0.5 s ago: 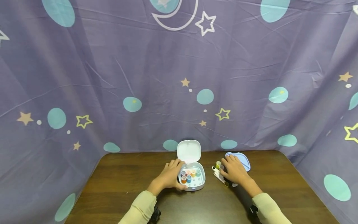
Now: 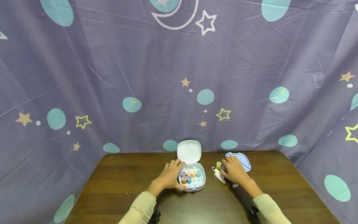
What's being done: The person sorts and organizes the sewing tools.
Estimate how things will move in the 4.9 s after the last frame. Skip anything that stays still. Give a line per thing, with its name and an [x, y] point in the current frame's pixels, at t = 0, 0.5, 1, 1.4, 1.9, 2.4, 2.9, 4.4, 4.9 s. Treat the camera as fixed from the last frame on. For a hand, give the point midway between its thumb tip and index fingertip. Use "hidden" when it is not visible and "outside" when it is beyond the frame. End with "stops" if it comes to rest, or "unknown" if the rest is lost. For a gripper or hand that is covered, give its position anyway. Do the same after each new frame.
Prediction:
beige thread spool: [223, 168] [223, 168] [223, 168] [223, 168] [223, 168] [219, 165] [209, 161] [199, 174] [197, 175]
right hand: [219, 168] [219, 168] [218, 169] [218, 169] [219, 168] [216, 164] [206, 161] [194, 174] [192, 176]

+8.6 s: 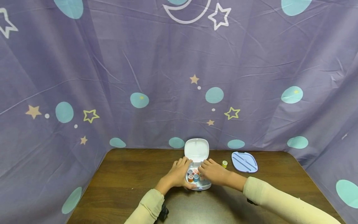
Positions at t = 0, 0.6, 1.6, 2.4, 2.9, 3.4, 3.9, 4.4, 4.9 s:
right hand: [197, 176] [197, 176] [198, 177] [198, 177] [197, 177] [197, 178] [197, 177] [197, 177] [199, 162]

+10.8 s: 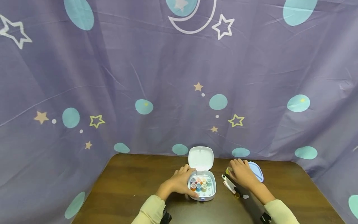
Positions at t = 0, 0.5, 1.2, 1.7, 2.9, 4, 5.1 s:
yellow-green thread spool: [229, 170] [222, 166] [212, 171] [211, 174] [212, 181] [212, 184] [211, 184]
right hand: [226, 170] [219, 164] [209, 169] [207, 174] [209, 179] [209, 183] [207, 184]

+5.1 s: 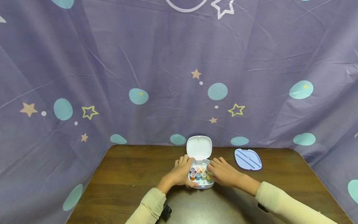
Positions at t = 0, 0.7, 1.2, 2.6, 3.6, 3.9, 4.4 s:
right hand: [206, 175] [205, 174] [205, 173] [204, 174] [203, 170] [211, 155] [241, 149]

